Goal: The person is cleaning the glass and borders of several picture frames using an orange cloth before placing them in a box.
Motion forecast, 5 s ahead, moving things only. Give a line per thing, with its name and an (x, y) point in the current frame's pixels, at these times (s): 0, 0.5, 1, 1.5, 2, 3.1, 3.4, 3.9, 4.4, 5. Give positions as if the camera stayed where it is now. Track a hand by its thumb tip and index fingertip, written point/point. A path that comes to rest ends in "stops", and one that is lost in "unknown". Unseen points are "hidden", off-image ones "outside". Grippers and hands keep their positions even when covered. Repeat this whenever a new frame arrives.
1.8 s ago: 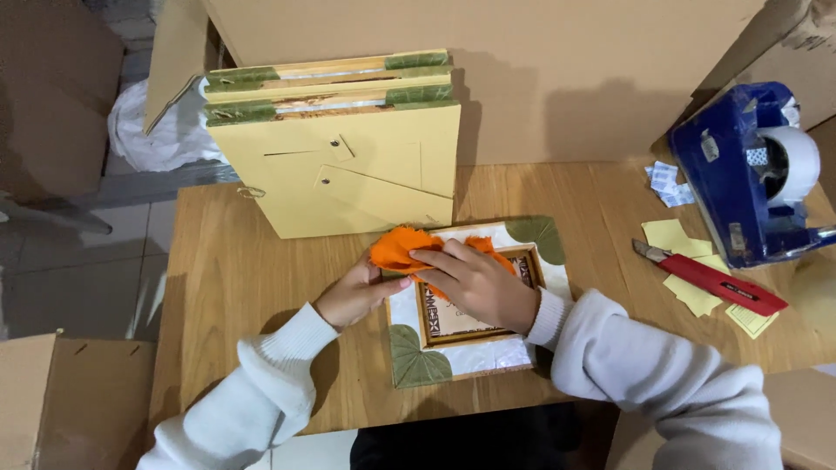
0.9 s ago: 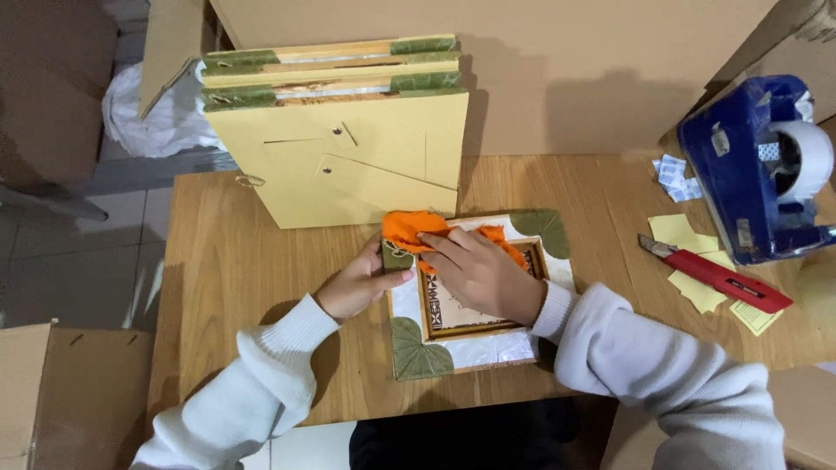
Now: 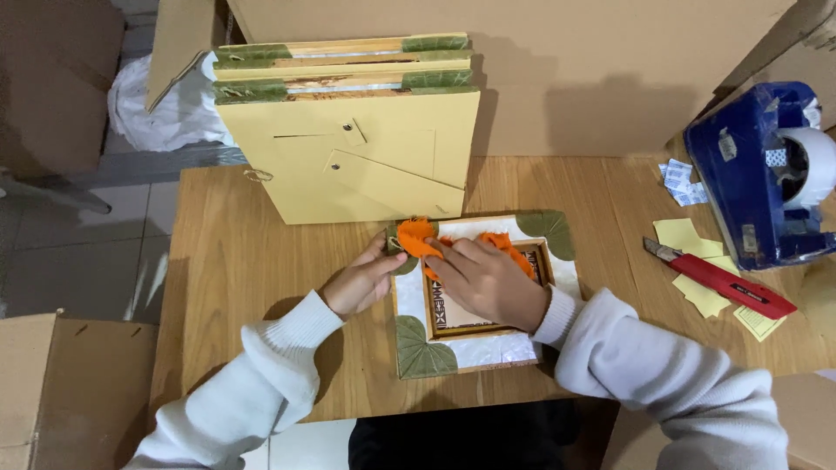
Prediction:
orange cloth: (444, 248) (448, 255) (446, 296) (441, 320) (563, 318) (591, 225) (587, 236) (584, 311) (448, 259) (474, 251)
right hand: (436, 271)/(425, 263) (440, 281)/(429, 275) (443, 342)/(442, 340) (449, 332)/(441, 344) (535, 331)/(528, 321) (537, 244)/(539, 235) (538, 255)/(545, 255) (543, 316)/(544, 309) (453, 297)/(424, 273) (491, 272)/(492, 266)

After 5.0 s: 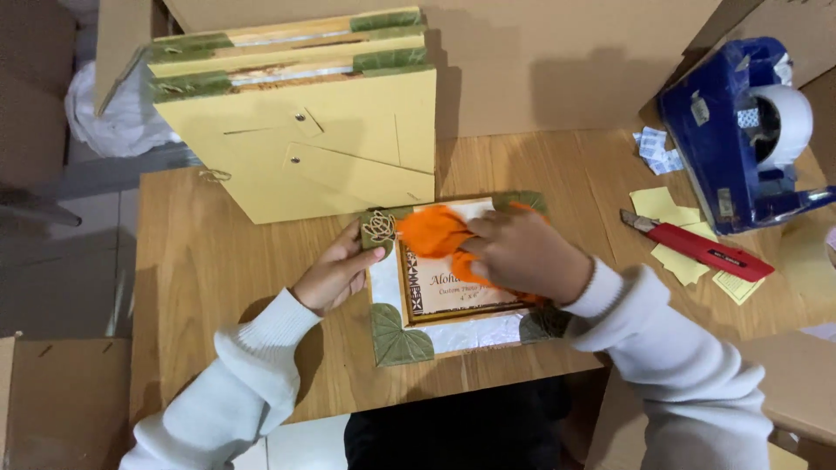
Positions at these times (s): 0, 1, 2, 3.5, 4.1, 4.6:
orange cloth: (451, 238) (447, 250) (497, 248) (441, 256) (444, 257) (515, 281)
right hand: (468, 257)/(470, 252) (434, 267)/(437, 238) (485, 280)/(476, 248) (441, 276)/(409, 283) (448, 273)/(409, 271) (542, 277)/(503, 309)

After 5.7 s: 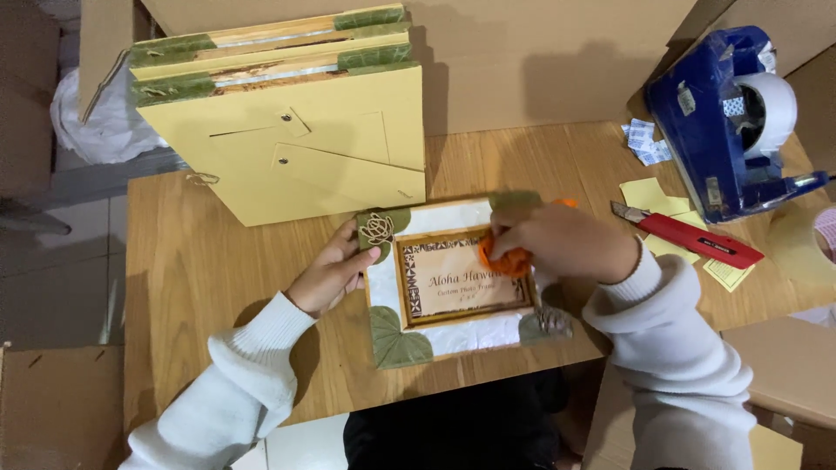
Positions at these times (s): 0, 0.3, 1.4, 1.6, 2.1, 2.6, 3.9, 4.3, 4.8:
orange cloth: (512, 253) (517, 301) (444, 295) (443, 297) (456, 305) (509, 285) (505, 259) (461, 258) (495, 282)
right hand: (529, 253)/(492, 262) (531, 303)/(511, 311) (441, 323)/(410, 325) (454, 321)/(415, 325) (473, 313)/(437, 321) (520, 280)/(487, 277) (493, 254)/(489, 238) (429, 304)/(398, 275) (508, 298)/(473, 314)

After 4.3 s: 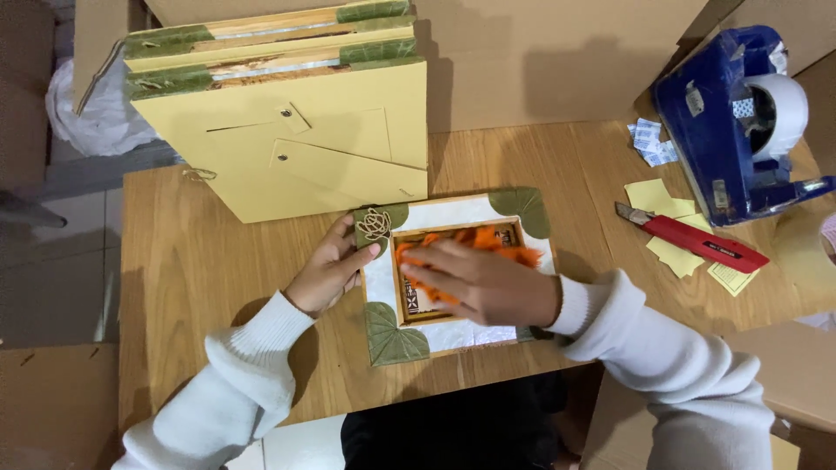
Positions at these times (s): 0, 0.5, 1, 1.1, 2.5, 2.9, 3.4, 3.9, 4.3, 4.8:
orange cloth: (464, 258) (497, 283) (487, 250) (449, 262) (486, 223) (516, 213) (480, 211) (482, 213) (478, 225) (527, 187)
picture frame with green leaf corners and yellow back: (460, 274) (461, 275) (461, 275) (462, 275) (461, 277) (464, 274) (460, 277) (462, 286) (460, 298) (461, 302)
left hand: (373, 249)/(362, 220) (376, 247)/(366, 215) (380, 245)/(367, 212) (378, 246)/(365, 214) (379, 245)/(364, 213) (378, 248)/(366, 215) (377, 245)/(363, 214) (379, 249)/(366, 215) (383, 256)/(375, 212) (373, 254)/(366, 203)
right hand: (430, 306)/(400, 276) (511, 300)/(475, 316) (455, 272)/(435, 265) (440, 297)/(408, 277) (474, 229)/(447, 203) (507, 227)/(482, 190) (468, 228)/(452, 197) (471, 221)/(463, 201) (463, 232)/(445, 214) (492, 186)/(494, 171)

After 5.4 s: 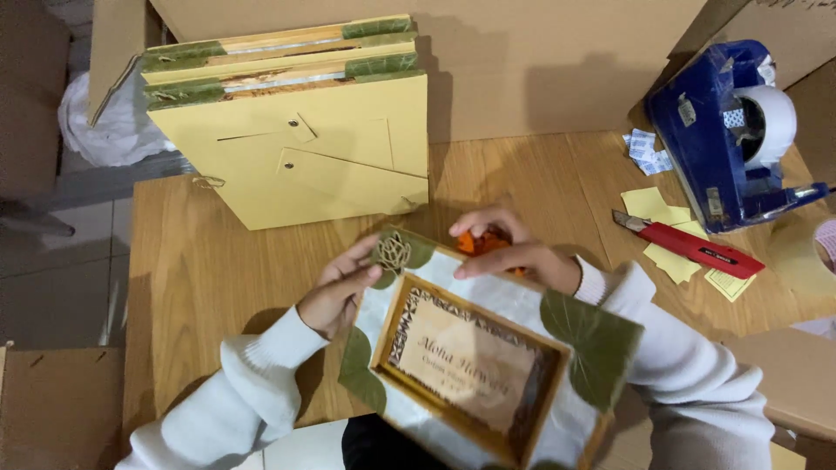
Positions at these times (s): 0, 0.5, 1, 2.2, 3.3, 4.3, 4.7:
orange cloth: (486, 245) hidden hidden (598, 152) (540, 183) (481, 216) (527, 177)
picture frame with green leaf corners and yellow back: (473, 366) (515, 354) (534, 329) (455, 209) (489, 277) stops
left hand: (377, 264)/(382, 229) (406, 296)/(429, 256) (364, 270)/(424, 255) (377, 284)/(376, 263) (429, 329)/(438, 369) (399, 276)/(409, 253) (406, 322)/(409, 252)
right hand: (477, 297)/(462, 269) (518, 265)/(499, 248) (575, 250)/(535, 214) (590, 144)/(627, 86) (511, 175)/(511, 168) (473, 239)/(441, 217) (515, 196)/(501, 173)

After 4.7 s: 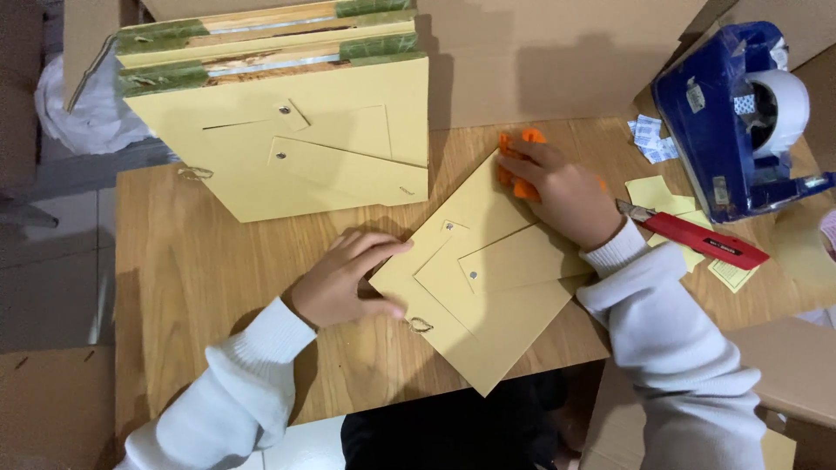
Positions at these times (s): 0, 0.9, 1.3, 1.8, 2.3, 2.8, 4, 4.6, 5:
orange cloth: (529, 167) (452, 256) (481, 244) (451, 260) (430, 276) (470, 313) (473, 319) (484, 273) (485, 282)
left hand: (405, 319)/(408, 246) (396, 322)/(402, 227) (399, 308)/(407, 246) (399, 307)/(404, 229) (399, 307)/(393, 214) (399, 303)/(412, 252) stops
right hand: (516, 187)/(502, 162) (450, 278)/(407, 260) (488, 257)/(458, 252) (431, 290)/(401, 257) (425, 308)/(391, 266) (479, 337)/(449, 334) (445, 346)/(435, 338) (471, 286)/(477, 280) (475, 301)/(468, 293)

